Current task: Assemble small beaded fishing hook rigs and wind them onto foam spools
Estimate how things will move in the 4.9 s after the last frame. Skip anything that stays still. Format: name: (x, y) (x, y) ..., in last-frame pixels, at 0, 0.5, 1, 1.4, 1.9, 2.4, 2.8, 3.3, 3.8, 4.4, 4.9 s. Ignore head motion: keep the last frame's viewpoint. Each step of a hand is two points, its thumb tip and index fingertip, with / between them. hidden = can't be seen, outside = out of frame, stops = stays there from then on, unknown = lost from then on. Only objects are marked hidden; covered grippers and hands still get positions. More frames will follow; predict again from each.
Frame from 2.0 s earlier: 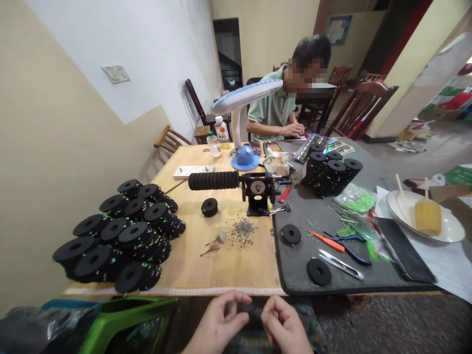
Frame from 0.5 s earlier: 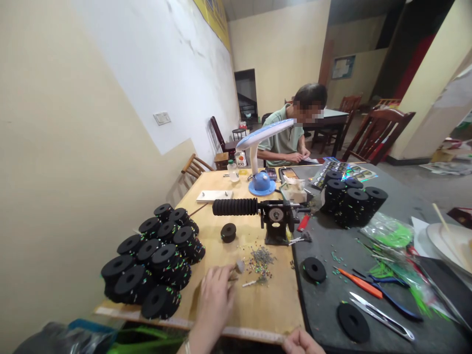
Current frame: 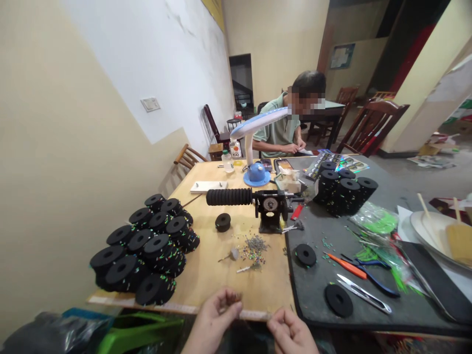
olive fan-shaped bundle of wire-threaded beads: (230, 299) (241, 310) (252, 322) (262, 332) (264, 350) (260, 348) (261, 348) (263, 348) (265, 345) hidden hidden
left hand: (242, 301)/(238, 304) (269, 334)/(253, 340) (270, 337)/(255, 344) (273, 338)/(259, 331) (271, 333)/(265, 341) (269, 332)/(261, 346) (270, 332)/(261, 345) (269, 337)/(261, 347) (273, 345)/(265, 350) outside (265, 343)/(265, 342)
right hand: (272, 318)/(273, 331) (266, 323)/(268, 341) (259, 329)/(263, 345) (267, 323)/(270, 339) (272, 324)/(274, 341) (269, 340)/outside (268, 342)/outside (270, 333)/(271, 353) (277, 324)/(277, 341) (277, 329)/(278, 347) (261, 342)/outside

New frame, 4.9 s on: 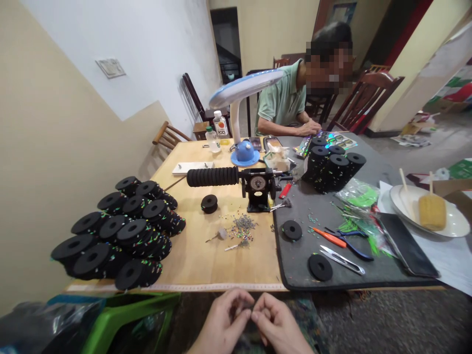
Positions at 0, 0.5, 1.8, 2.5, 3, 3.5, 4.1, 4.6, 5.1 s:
white-stemmed bundle of wire-threaded beads: (234, 247) (234, 247) (234, 247) (234, 247) (245, 240) (246, 260) (252, 320) (254, 324) (259, 322)
left hand: (252, 310)/(252, 309) (231, 278)/(232, 285) (241, 294)/(241, 307) (213, 262)/(219, 255) (237, 245)/(247, 242) (252, 259)/(248, 262) (265, 298)/(253, 301) (265, 301)/(256, 303) (262, 297)/(260, 299)
right hand: (248, 310)/(256, 318) (255, 308)/(264, 319) (239, 300)/(242, 299) unknown

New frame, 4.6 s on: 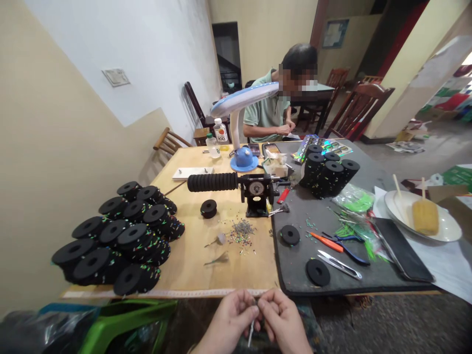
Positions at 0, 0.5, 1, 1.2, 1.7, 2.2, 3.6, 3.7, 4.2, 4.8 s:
white-stemmed bundle of wire-threaded beads: (251, 329) (257, 327) (257, 331) (255, 332) (257, 336) (256, 338) (260, 340) (258, 340) (248, 343) (240, 340)
left hand: (263, 305)/(254, 309) (260, 302)/(258, 305) (260, 303)/(257, 308) (257, 301)/(254, 310) (258, 304)/(255, 313) (256, 306)/(252, 314) (258, 306)/(256, 316) (258, 306)/(255, 316) (254, 309)/(251, 320) (245, 307)/(242, 319)
right hand: (259, 297)/(260, 309) (262, 296)/(261, 307) (264, 301)/(263, 313) (261, 302)/(261, 312) (258, 304)/(259, 316) (258, 307)/(260, 318) (260, 307)/(264, 318) (258, 306)/(264, 319) (266, 306)/(266, 315) (260, 311)/(263, 319)

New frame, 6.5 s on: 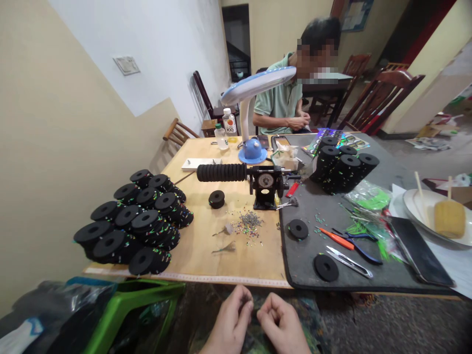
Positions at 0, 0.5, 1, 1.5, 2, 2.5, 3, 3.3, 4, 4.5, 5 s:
left hand: (254, 301)/(251, 310) (251, 301)/(250, 311) (251, 305)/(253, 311) (253, 308)/(256, 315) (262, 311)/(258, 319) (260, 317)/(258, 319) (263, 306)/(261, 312) (256, 295)/(257, 300) (246, 305)/(246, 306) (254, 289)/(250, 300) (252, 293)/(249, 305)
right hand: (254, 309)/(265, 320) (255, 311)/(265, 320) (256, 303)/(263, 314) (258, 301)/(260, 309) (269, 291)/(270, 302) (270, 297)/(269, 307) (266, 295)/(266, 305) (259, 310)/(266, 319) (264, 306)/(273, 318) (260, 311)/(267, 323) (266, 291)/(260, 276)

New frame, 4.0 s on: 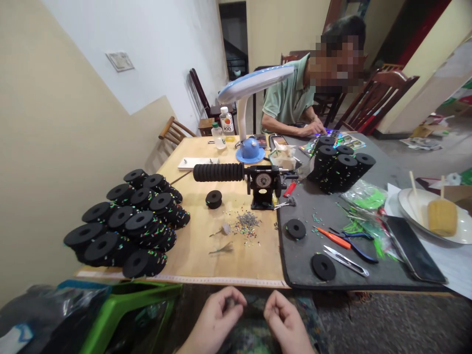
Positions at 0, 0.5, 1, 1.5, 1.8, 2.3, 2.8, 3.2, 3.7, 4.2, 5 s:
white-stemmed bundle of wire-threaded beads: hidden (230, 324) (233, 320) (237, 316) (244, 323) (241, 325) (239, 324) (242, 326) (241, 325) (246, 322) (241, 325)
left hand: (244, 306)/(243, 307) (252, 290)/(248, 301) (250, 294)/(246, 306) (243, 293)/(247, 291) (252, 302)/(244, 300) (254, 300)/(246, 303) (256, 298)/(245, 302) (255, 302)/(247, 305) (256, 298)/(246, 303) stops
right hand: (261, 307)/(270, 318) (257, 312)/(265, 323) (264, 291)/(258, 277) (253, 292)/(258, 304) (260, 289)/(263, 302) (254, 297)/(259, 312) (252, 299)/(258, 313) (255, 290)/(255, 301) (253, 292)/(253, 307) (256, 291)/(258, 302) (253, 298)/(257, 314)

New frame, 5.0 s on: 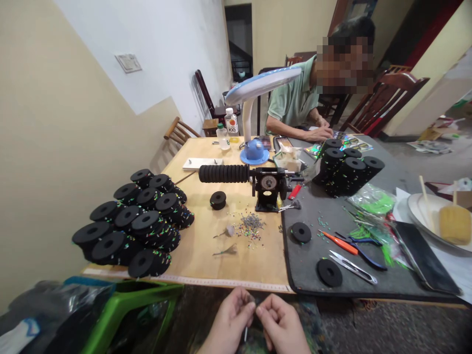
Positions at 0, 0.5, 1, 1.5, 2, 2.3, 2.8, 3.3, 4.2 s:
left hand: (258, 301)/(252, 308) (258, 300)/(252, 307) (256, 307)/(251, 312) (255, 311)/(253, 317) (271, 332)/(260, 308) (263, 312)/(259, 317) (258, 306)/(260, 316) (245, 279)/(247, 284) (253, 289)/(246, 300)
right hand: (258, 303)/(261, 319) (255, 302)/(261, 319) (255, 300)/(258, 310) (262, 294)/(264, 306) (268, 296)/(269, 307) (270, 295)/(272, 308) (263, 297)/(264, 307) (258, 314)/(266, 321) (265, 294)/(257, 297)

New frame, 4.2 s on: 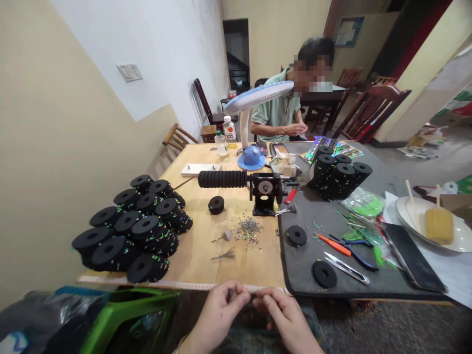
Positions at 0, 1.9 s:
left hand: (251, 291)/(244, 302) (278, 236)/(282, 239)

